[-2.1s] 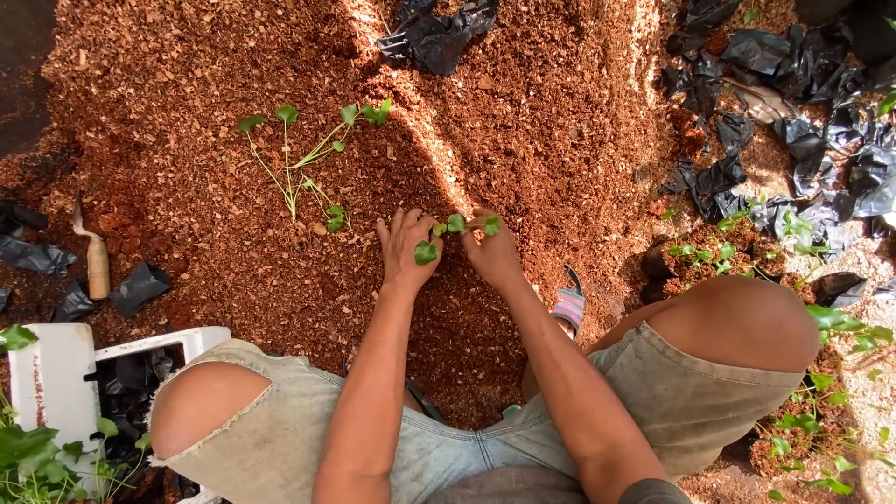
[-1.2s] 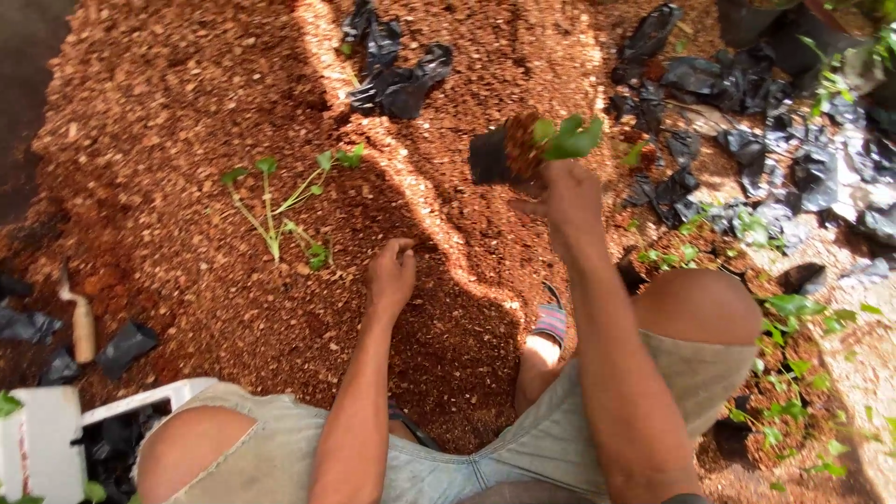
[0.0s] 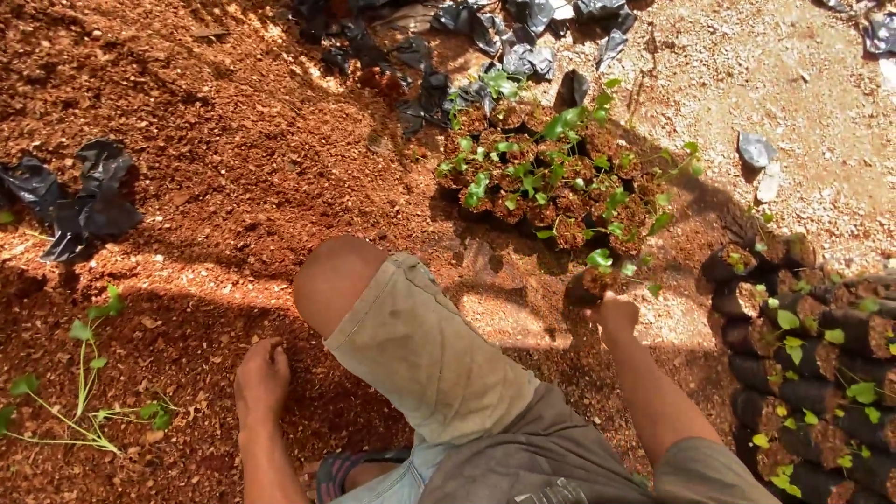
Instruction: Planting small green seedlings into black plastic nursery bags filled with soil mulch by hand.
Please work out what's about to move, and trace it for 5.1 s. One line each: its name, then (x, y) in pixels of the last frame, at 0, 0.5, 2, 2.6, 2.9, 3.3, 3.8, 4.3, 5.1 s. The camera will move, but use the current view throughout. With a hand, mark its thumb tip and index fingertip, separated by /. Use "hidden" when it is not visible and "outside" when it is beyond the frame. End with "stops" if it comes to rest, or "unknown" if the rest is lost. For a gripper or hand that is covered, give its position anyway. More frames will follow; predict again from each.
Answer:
filled nursery bag with seedling: (595, 283) (612, 260) hidden hidden hidden hidden hidden hidden hidden
black plastic nursery bag: hidden hidden (70, 218) (101, 292) (110, 344) (117, 353) (117, 346) (136, 340) (154, 334)
left hand: (278, 357)/(278, 342) (283, 358)/(284, 341) (238, 392)/(225, 378) (115, 389)/(95, 372) (100, 370)/(112, 356) (115, 357)/(118, 354) (127, 361)/(109, 354) (142, 347)/(144, 340) (148, 344)/(146, 340)
right hand: (595, 310)/(607, 310) (604, 277)/(620, 289) (123, 234)/(112, 224) (133, 288)/(128, 291) (154, 358)/(143, 332) (124, 354)/(128, 355) (127, 330)/(130, 346) (138, 333)/(137, 332) (168, 350)/(187, 334)

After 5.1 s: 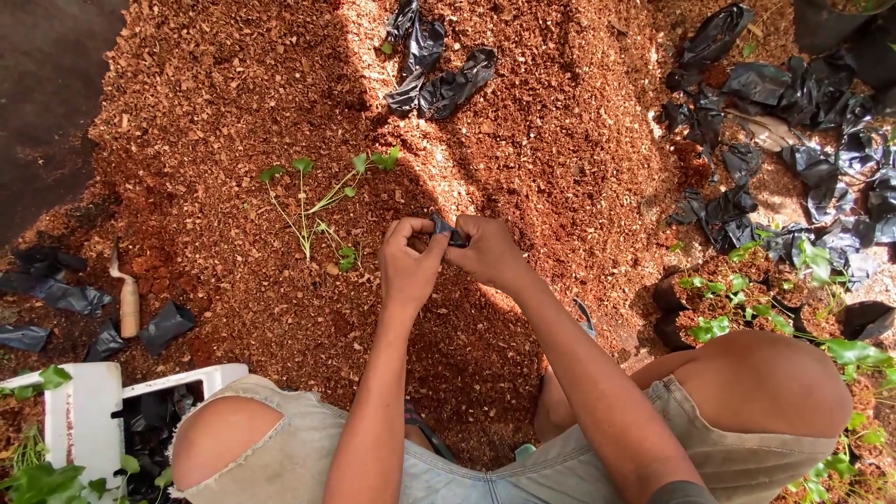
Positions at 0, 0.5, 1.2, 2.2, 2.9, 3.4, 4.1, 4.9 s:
black plastic nursery bag: (445, 232) (440, 235) (443, 229) (447, 212) (449, 219) (449, 212) (448, 219) (62, 281)
left hand: (440, 238)/(437, 232) (429, 232)/(429, 224) (421, 240)/(422, 231) (418, 216)/(419, 213) (397, 209)/(396, 218) (467, 239)/(416, 198) (428, 236)/(420, 203) (105, 283)/(128, 283)
right hand: (440, 250)/(461, 252) (452, 231)/(452, 252) (465, 237)/(459, 224) (462, 218)/(460, 210) (479, 218)/(459, 208) (476, 218)/(462, 212) (471, 222)/(464, 213) (464, 249)/(472, 233)

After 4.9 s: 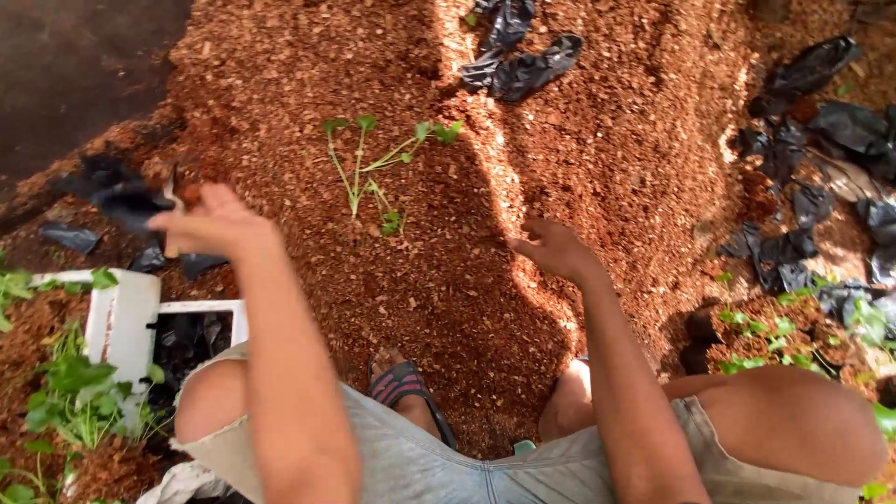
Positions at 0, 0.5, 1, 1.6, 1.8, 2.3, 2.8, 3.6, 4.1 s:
black plastic nursery bag: (126, 199) (259, 289) stops
black plastic nursery bag: hidden hidden hidden (542, 144) (524, 146) (475, 217) (547, 197) (553, 208) (529, 207)
crumpled black plastic bag: (559, 56) (559, 56) (559, 56) (595, 145) (585, 144) stops
bunch of black plastic bags: (504, 35) (504, 35) (505, 8) (510, 150) (508, 149) (463, 217) (445, 227) (469, 205) (549, 59)
left hand: (167, 210)/(186, 213) (454, 142)/(454, 127) (531, 4)/outside (536, 77)/(482, 53) (521, 103)/(471, 85) (480, 204)/(453, 189) (438, 222)/(415, 209) (466, 216)/(460, 201) (514, 178)/(505, 177)
right hand: (513, 247)/(523, 232) (517, 285)/(540, 239) (567, 287)/(542, 280) (523, 295)/(527, 269) (517, 277)/(527, 257) (486, 241)/(494, 230) (553, 221)/(546, 217) (559, 233)/(553, 230) (543, 237)/(534, 228)

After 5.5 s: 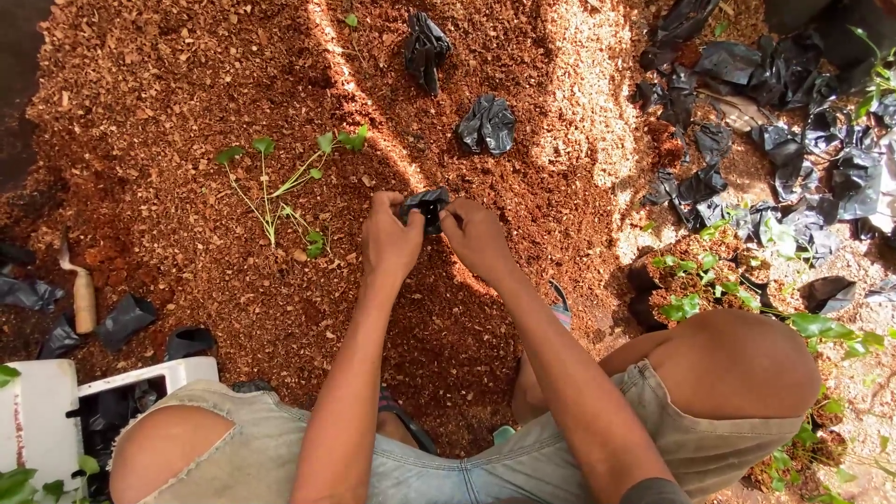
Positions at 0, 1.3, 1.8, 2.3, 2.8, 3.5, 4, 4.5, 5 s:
black plastic nursery bag: (426, 210) (406, 221) (346, 216) (366, 207) (386, 230) (424, 243) (436, 244) (446, 248) (434, 255)
left hand: (415, 217)/(405, 207) (385, 226)/(386, 208) (326, 224)/(337, 208) (352, 222)/(348, 193) (372, 242)/(371, 215) (405, 258)/(421, 248) (418, 260)/(426, 239) (430, 256)/(428, 231) (414, 258)/(419, 235)
right hand: (448, 215)/(444, 222) (434, 211)/(426, 205) (391, 325)/(370, 297) (429, 259)/(439, 230) (401, 289)/(397, 258) (460, 246)/(462, 233) (437, 209)/(438, 202) (475, 233)/(483, 222) (456, 236)/(455, 225)

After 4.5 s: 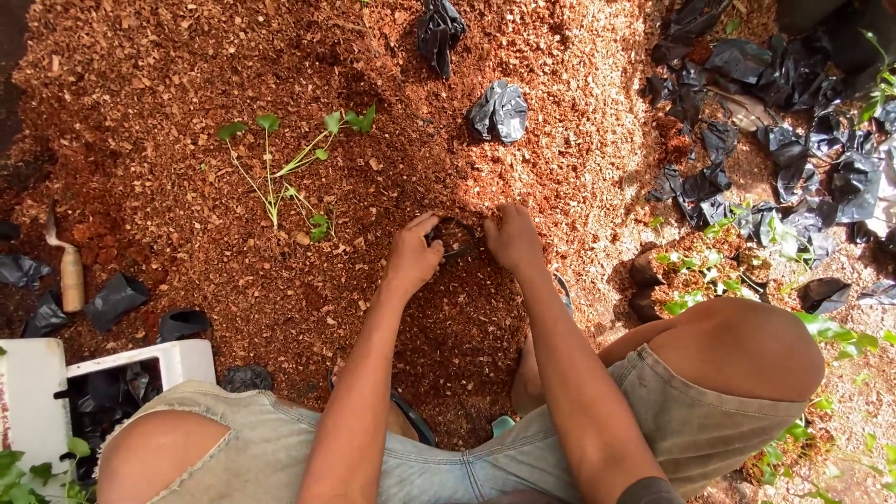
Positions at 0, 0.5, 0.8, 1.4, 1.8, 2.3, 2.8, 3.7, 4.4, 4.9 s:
black plastic nursery bag: (455, 238) (442, 245) (435, 246) (436, 246) (441, 241) (434, 246) (438, 246) (461, 245) (439, 240) (437, 238)
left hand: (440, 246)/(438, 220) (422, 247)/(427, 223) (424, 254)/(430, 227) (424, 244)/(414, 235) (423, 249)/(417, 234) (420, 249)/(419, 222) (422, 243)/(425, 239) (438, 248)/(453, 229) (421, 248)/(429, 224) (421, 249)/(429, 222)
right hand: (485, 223)/(493, 213) (467, 226)/(466, 215) (452, 241)/(441, 230) (447, 273)/(452, 268) (446, 271)/(441, 266) (452, 270)/(446, 271) (450, 268)/(440, 256) (495, 258)/(492, 243) (456, 246)/(445, 240) (448, 259)/(439, 257)

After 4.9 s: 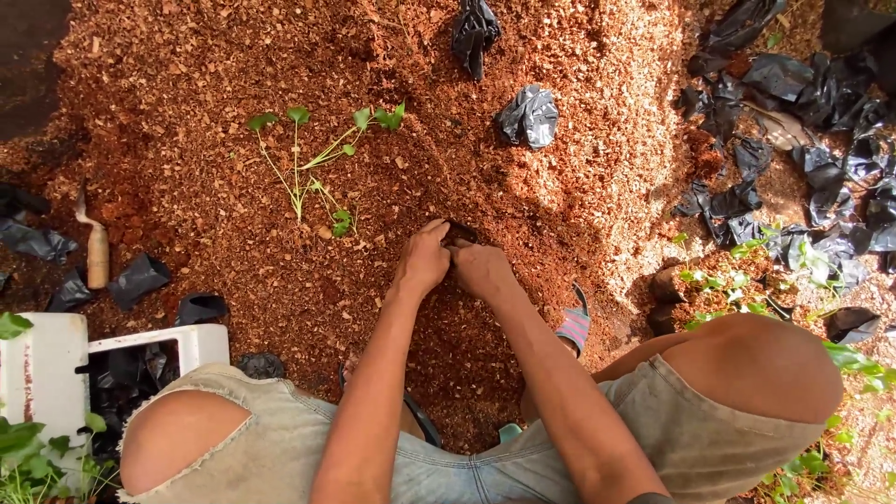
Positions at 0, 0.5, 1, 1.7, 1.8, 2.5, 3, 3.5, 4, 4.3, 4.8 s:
two-leaf green seedling: (291, 165) (291, 165) (261, 155) (442, 143) (469, 152) (458, 227) (462, 203) (429, 217) (448, 239) (464, 251) (463, 253)
left hand: (442, 251)/(450, 224) (350, 203)/(348, 190) (274, 188)/(273, 190) (457, 208)/(458, 206) (476, 218)/(477, 218) (448, 252)/(450, 239) (462, 258)/(446, 232) (452, 255)/(453, 246) (464, 247)/(462, 240) (458, 241)/(455, 246) (454, 235)/(448, 245)
right hand: (466, 263)/(457, 260) (465, 255)/(452, 242) (468, 239)/(457, 229) (476, 211)/(477, 193) (477, 213)/(480, 197) (471, 247)/(473, 242) (473, 244)/(479, 242) (473, 252)/(468, 232) (473, 250)/(468, 221) (501, 250)/(501, 236) (496, 277)/(499, 265)

